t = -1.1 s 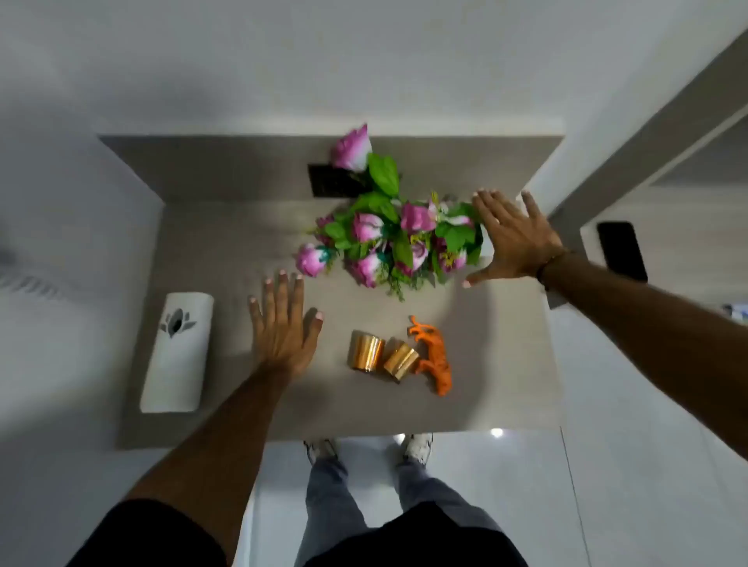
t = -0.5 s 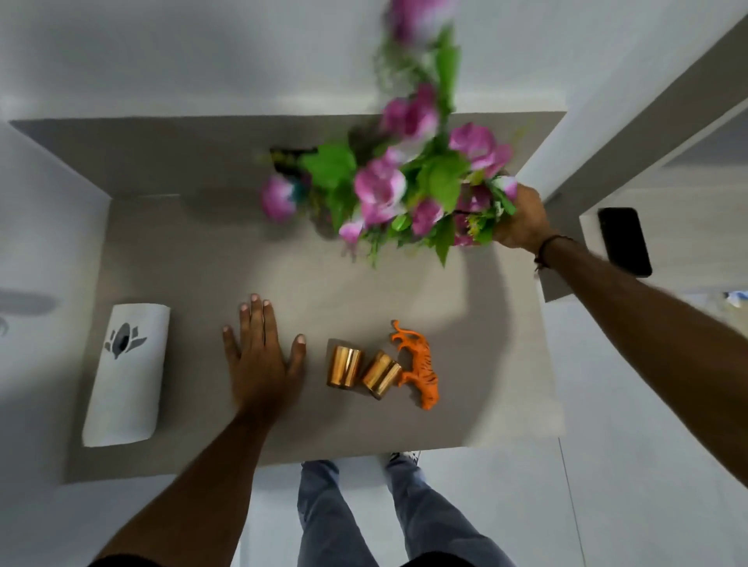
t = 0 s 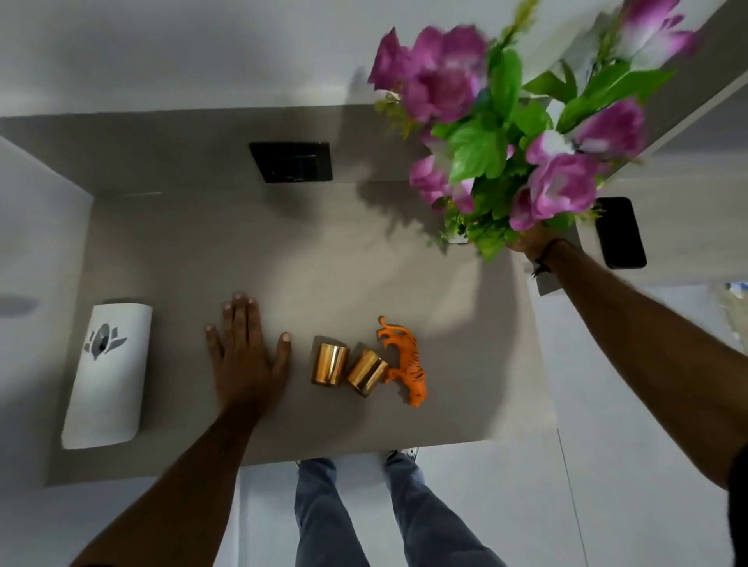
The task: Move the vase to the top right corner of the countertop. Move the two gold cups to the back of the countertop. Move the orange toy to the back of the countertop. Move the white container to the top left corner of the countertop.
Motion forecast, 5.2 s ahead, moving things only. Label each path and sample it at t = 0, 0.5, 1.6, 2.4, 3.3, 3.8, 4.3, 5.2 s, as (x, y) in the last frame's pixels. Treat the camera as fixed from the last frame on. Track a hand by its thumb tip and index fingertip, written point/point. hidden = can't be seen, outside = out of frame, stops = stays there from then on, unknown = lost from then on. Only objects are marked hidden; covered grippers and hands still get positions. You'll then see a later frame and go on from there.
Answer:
gold candle cup: (330, 364) (330, 364) (259, 240) (269, 222) stops
gold candle cup: (367, 372) (367, 372) (333, 244) (328, 216) stops
orange toy tiger: (407, 361) (407, 361) (407, 361) (406, 365) (393, 238) (393, 220) stops
white container with lotus design: (107, 374) (107, 374) (107, 374) (107, 374) (107, 374) (107, 374) (107, 374) (123, 307)
left hand: (284, 336)/(248, 300) (285, 334)/(277, 328) (272, 256)/(239, 214) (283, 337)/(252, 300) (282, 337)/(253, 302) (285, 337)/(254, 300) (195, 327)/(163, 295) (182, 301)/(96, 308)
right hand: (507, 244)/(515, 223) (430, 326)/(440, 336) (306, 253)/(334, 236) (391, 318)/(420, 301) (383, 245)/(399, 238) (378, 235)/(420, 218) (267, 341)/(306, 297) (263, 342)/(304, 296)

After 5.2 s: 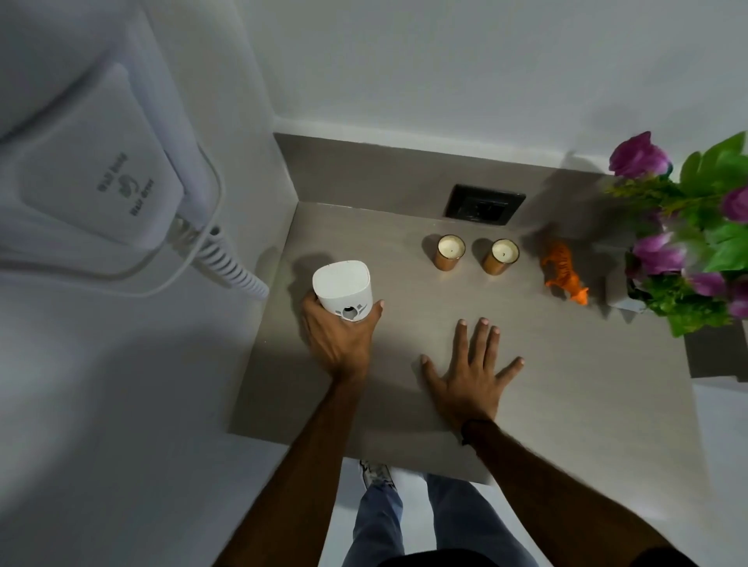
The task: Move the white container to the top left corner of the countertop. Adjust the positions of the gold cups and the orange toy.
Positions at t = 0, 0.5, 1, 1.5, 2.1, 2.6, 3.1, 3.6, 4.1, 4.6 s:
gold candle cup: (449, 253) (449, 253) (449, 253) (449, 253) (449, 253) (449, 239) (449, 225) stops
gold candle cup: (500, 257) (500, 257) (500, 257) (500, 257) (500, 257) (502, 243) (507, 232) stops
white container with lotus design: (345, 298) (345, 290) (309, 194) (299, 181) stops
left hand: (388, 304)/(319, 293) (349, 322)/(321, 296) (319, 227)/(295, 214) (309, 209)/(282, 203) (394, 306)/(385, 283) (461, 249)/(443, 230) (463, 236)/(440, 216) (453, 325)/(431, 287) stops
right hand: (427, 356)/(466, 323) (360, 317)/(362, 283) (335, 221)/(325, 197) (327, 213)/(317, 195) (450, 320)/(453, 313) (485, 252)/(507, 241) (490, 240)/(513, 230) (571, 256)/(579, 257) (565, 254)/(569, 260) (600, 304)/(603, 307)

